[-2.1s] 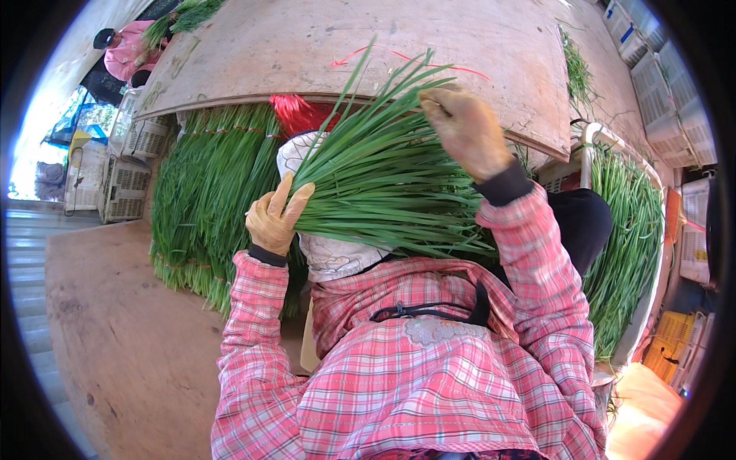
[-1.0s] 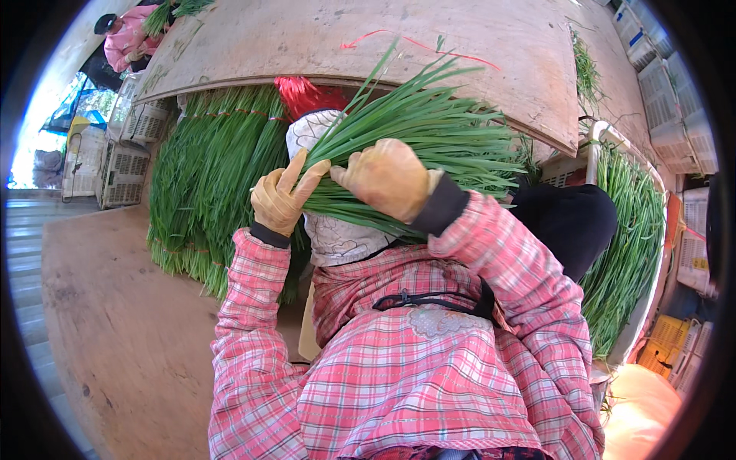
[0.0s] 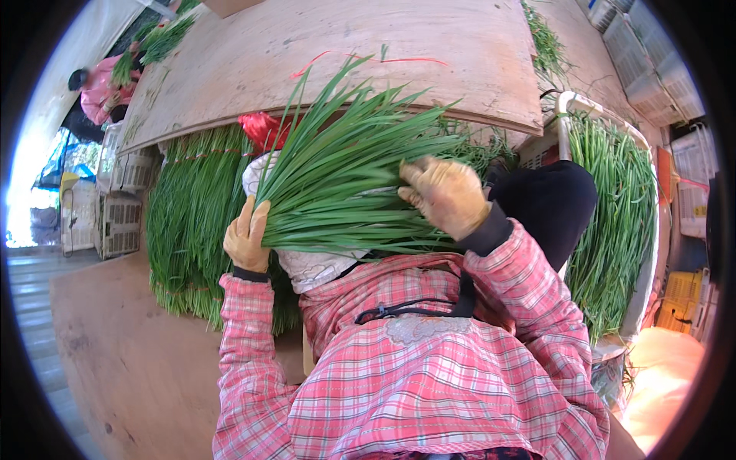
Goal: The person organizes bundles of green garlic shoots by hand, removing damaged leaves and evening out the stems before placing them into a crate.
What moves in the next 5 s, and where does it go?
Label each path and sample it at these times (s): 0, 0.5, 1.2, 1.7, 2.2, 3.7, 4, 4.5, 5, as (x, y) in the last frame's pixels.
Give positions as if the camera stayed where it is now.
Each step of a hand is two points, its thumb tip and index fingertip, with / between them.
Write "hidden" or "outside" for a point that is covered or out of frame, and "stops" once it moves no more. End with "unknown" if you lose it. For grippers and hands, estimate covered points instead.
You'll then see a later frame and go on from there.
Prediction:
bunch of green garlic shoots: (343, 178) (339, 182) (343, 186) (260, 26) (337, 37) (342, 51) (342, 51) (336, 46) (331, 41)
red tying string: (391, 60) (391, 60) (391, 60) (391, 60) (391, 60) (382, 73) (384, 70) stops
left hand: (263, 218)/(264, 204) (262, 220)/(268, 204) (265, 220)/(274, 204) (206, 113)/(173, 90) (346, 71)/(349, 77) (289, 85)/(289, 84) (279, 87)/(280, 84) (352, 83)/(341, 57) (330, 89)/(330, 61)
right hand: (407, 190)/(411, 169) (449, 122)/(449, 124) (421, 121)/(416, 127) (466, 169)/(464, 162) (454, 187)/(455, 182) (339, 169)/(327, 156) (311, 170)/(305, 151) (373, 86)/(373, 69) (412, 106)/(412, 96)

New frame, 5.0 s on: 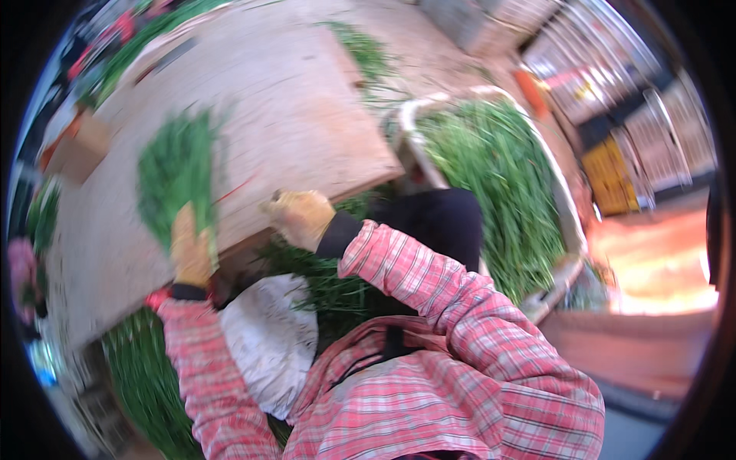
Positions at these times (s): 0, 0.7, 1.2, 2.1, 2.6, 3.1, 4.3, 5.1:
bunch of green garlic shoots: hidden (484, 172) (492, 163) (491, 184) (483, 172) (542, 206) (328, 218) (327, 220)
left hand: (202, 232)/(189, 205) (325, 242)/(322, 206) (397, 216)/(391, 189) (457, 176)/(450, 157) (445, 162)/(439, 150) (513, 186)/(495, 153) (295, 256)/(314, 233) (331, 255)/(331, 242)
right hand: (277, 222)/(273, 212) (457, 177)/(486, 146) (473, 168)/(495, 152) (461, 197)/(472, 169) (441, 178)/(459, 151) (529, 212)/(537, 193) (349, 273)/(356, 245) (361, 220)/(352, 226)

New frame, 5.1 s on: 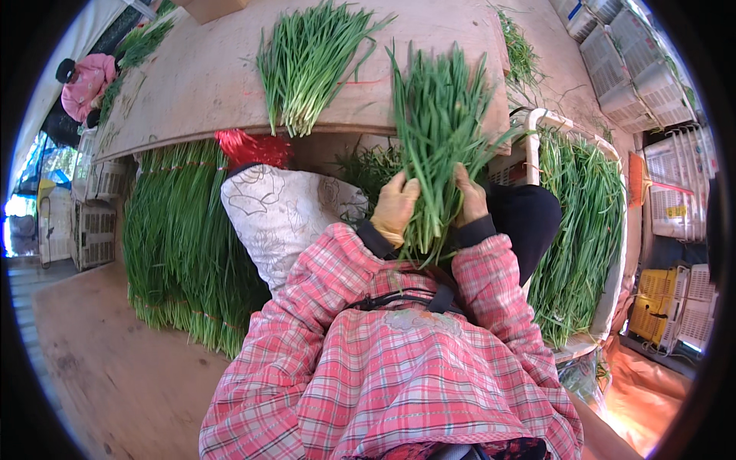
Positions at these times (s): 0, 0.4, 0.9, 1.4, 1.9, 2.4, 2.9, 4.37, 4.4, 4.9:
bunch of green garlic shoots: (437, 144) (436, 124) (411, 89) (409, 101) stops
few loose garlic shoots: hidden hidden hidden hidden hidden (383, 202) (392, 188) (331, 178) (322, 173) (275, 78)
left hand: (417, 181)/(421, 172) (410, 127)/(433, 125) (393, 101)/(401, 95) (375, 112)/(381, 102) (359, 135)/(363, 137) (365, 142)/(369, 146) (371, 244)/(383, 238) (361, 191)/(352, 161) (355, 184)/(342, 151) (290, 95)/(278, 77)
right hand: (458, 167)/(445, 170) (444, 131)/(442, 125) (428, 82)/(440, 88) (493, 135)/(489, 134) (445, 183)/(449, 179) (388, 217)/(388, 211) (431, 204)/(416, 205) (388, 234)/(386, 238) (389, 237)/(387, 244) (405, 238)/(403, 236)

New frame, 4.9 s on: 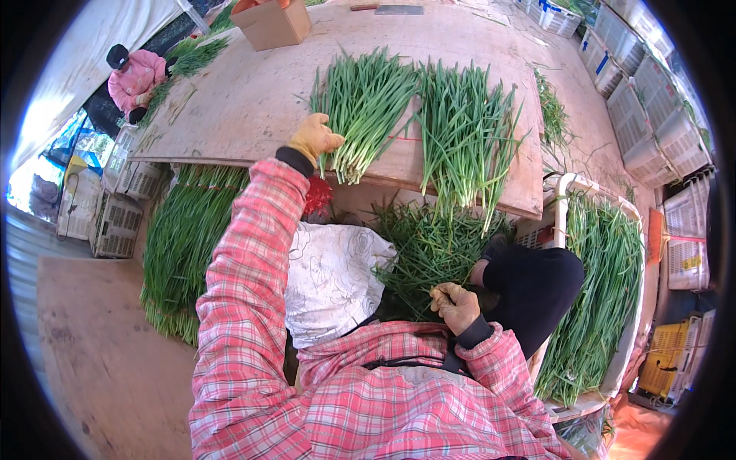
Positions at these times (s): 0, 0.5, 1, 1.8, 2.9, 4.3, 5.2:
bunch of green garlic shoots: (466, 132) (466, 132) (477, 130) (484, 158) (406, 89) (346, 214) (313, 220)
left hand: (341, 140)/(330, 120) (399, 159)/(391, 150) (485, 188)/(468, 155) (493, 161)/(502, 161) (404, 32)/(414, 34) (319, 180)/(347, 148) (245, 195)/(259, 180)
right hand: (434, 294)/(432, 292) (524, 214)/(519, 220) (473, 162)/(483, 166) (471, 242)/(493, 192) (484, 187)/(500, 156) (433, 249)/(432, 242) (380, 275)/(383, 249)

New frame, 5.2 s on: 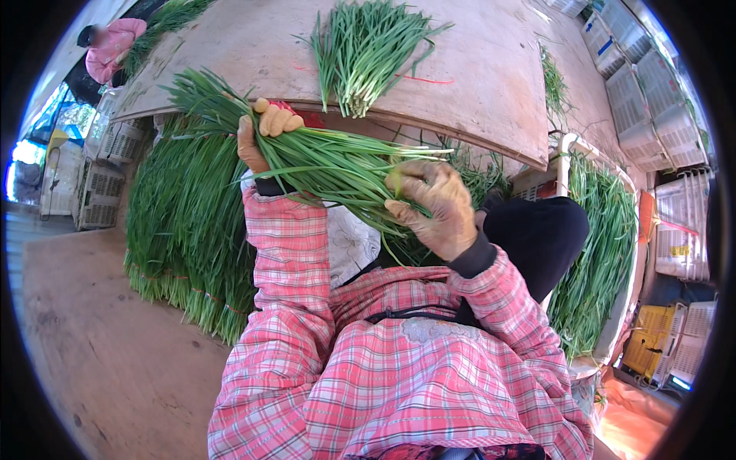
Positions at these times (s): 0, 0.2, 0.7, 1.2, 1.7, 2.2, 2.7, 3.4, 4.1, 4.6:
bunch of green garlic shoots: (316, 152) (304, 156) (310, 153) (304, 156) (312, 150) (321, 149) (347, 143) (355, 141) (366, 141) (337, 155)
left hand: (243, 122)/(260, 106) (227, 129)/(239, 116) (273, 126)/(294, 115) (271, 135)/(294, 120) (292, 134)/(315, 121) (305, 134)/(327, 110) (349, 136)/(376, 127) (349, 137)/(388, 124) (353, 138)/(387, 145) (304, 132)/(331, 113)
right hand: (393, 208)/(396, 180) (423, 255)/(418, 244) (371, 169)/(372, 155) (388, 174)/(384, 160) (382, 173)/(384, 162) (399, 164)/(395, 161) (364, 113)/(365, 110) (445, 125)/(450, 124) (381, 101)/(388, 100) (407, 189)/(405, 177)

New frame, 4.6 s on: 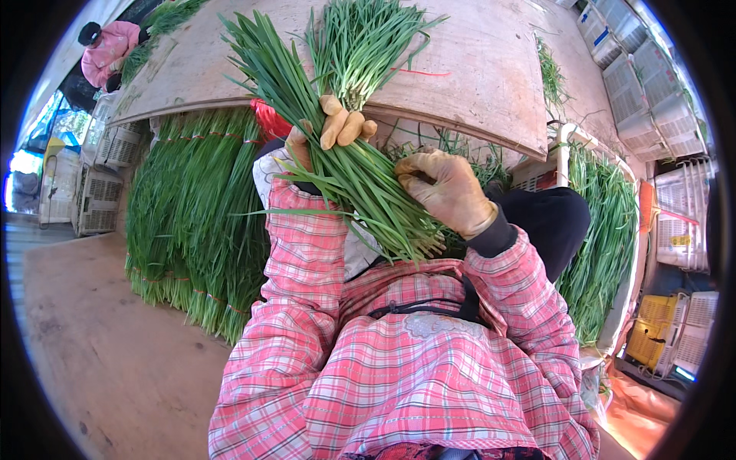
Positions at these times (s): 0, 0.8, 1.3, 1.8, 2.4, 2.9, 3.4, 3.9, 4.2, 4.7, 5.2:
bunch of green garlic shoots: (333, 149) (339, 149) (341, 148) (350, 150) (350, 166) (373, 148) (377, 159) (326, 139) stops
left hand: (300, 128)/(326, 108) (306, 133)/(335, 114) (320, 133)/(351, 124) (314, 128)/(347, 109) (305, 124)/(341, 98) (363, 104)/(390, 102) (381, 116)/(408, 106) (269, 82)/(288, 68) (273, 89)/(289, 81) (264, 92)/(277, 87) (277, 87)/(284, 93)
right hand: (406, 182)/(403, 170) (398, 157)/(402, 148) (385, 165)/(385, 157) (423, 132)/(418, 132) (506, 183)/(516, 170) (367, 200)/(399, 140) (386, 155)/(386, 166) (452, 210)/(446, 216) (438, 200)/(444, 169) (459, 223)/(465, 215) (453, 227)/(450, 217)

